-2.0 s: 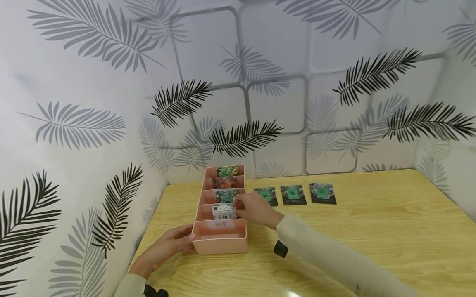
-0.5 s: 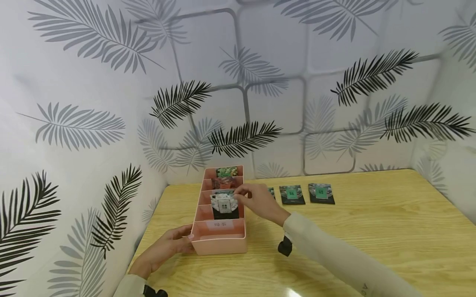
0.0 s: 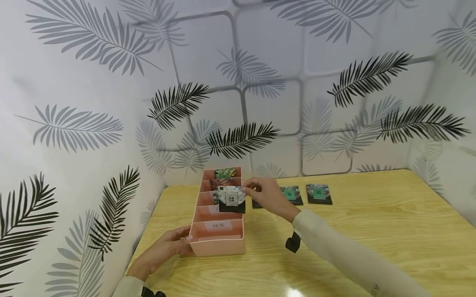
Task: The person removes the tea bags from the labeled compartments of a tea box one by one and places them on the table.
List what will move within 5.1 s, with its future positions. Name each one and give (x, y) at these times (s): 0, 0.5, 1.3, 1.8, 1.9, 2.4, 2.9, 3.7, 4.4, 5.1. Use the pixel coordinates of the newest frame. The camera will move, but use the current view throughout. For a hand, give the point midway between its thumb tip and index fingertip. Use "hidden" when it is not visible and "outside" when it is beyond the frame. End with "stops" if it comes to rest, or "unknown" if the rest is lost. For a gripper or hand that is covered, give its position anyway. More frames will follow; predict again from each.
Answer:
white and black tea bag: (231, 199) (246, 196) (270, 191) (286, 187) (290, 187) (309, 185) (328, 185) (347, 188) (348, 190) (345, 194)
right hand: (243, 186) (256, 183) (276, 179) (290, 177) (293, 176) (311, 174) (330, 173) (347, 174) (348, 179) (348, 180)

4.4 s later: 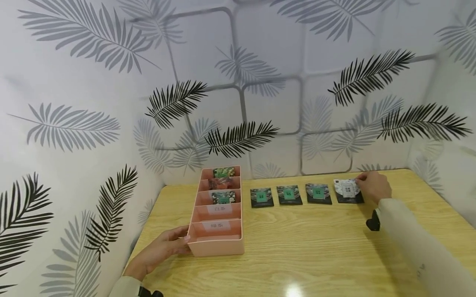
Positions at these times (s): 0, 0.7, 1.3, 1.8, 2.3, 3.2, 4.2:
right hand: (348, 178) (348, 180) (338, 174) (317, 168) (295, 168) (257, 177) (231, 193)

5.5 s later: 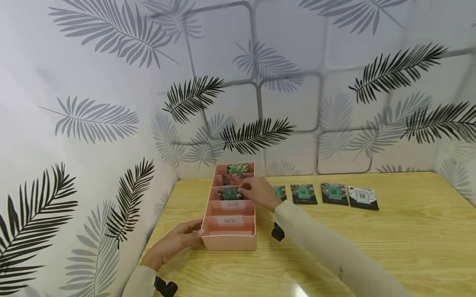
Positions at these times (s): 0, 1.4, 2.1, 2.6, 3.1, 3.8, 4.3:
teal floral tea bag: (231, 194) (245, 185) (260, 192) (267, 200) (274, 206) (280, 219) (279, 219)
right hand: (240, 188) (254, 172) (267, 179) (276, 185) (281, 192) (287, 202) (286, 203)

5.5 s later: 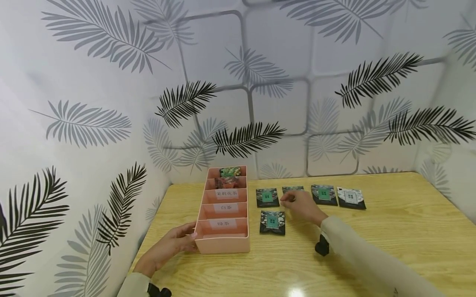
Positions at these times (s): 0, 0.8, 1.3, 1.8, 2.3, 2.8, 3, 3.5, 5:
red and black tea bag: (228, 183) (228, 183) (228, 183) (227, 183) (228, 182) (231, 180) (231, 177) (238, 174) (282, 198)
right hand: (279, 198) (258, 180) (240, 177) (237, 176) (235, 180) (237, 172) (240, 168) (246, 164) (287, 185)

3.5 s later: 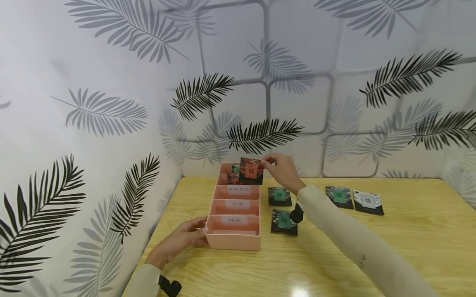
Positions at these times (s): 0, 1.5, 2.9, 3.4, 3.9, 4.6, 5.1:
red and black tea bag: (251, 171) (299, 199) (322, 222) (322, 223) (321, 228) (323, 229) (316, 228)
right hand: (260, 161) (302, 185) (319, 204) (318, 206) (319, 207) (318, 212) (313, 199)

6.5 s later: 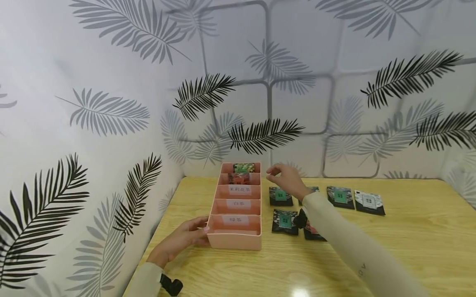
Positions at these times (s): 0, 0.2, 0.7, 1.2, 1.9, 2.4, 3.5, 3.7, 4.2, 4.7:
red and black tea bag: (239, 179) (239, 179) (239, 179) (239, 179) (235, 179) (242, 176) (257, 173) (261, 177) (280, 185) (300, 194)
right hand: (266, 173) (260, 171) (251, 171) (247, 172) (242, 177) (248, 167) (266, 164) (269, 167) (287, 175) (307, 183)

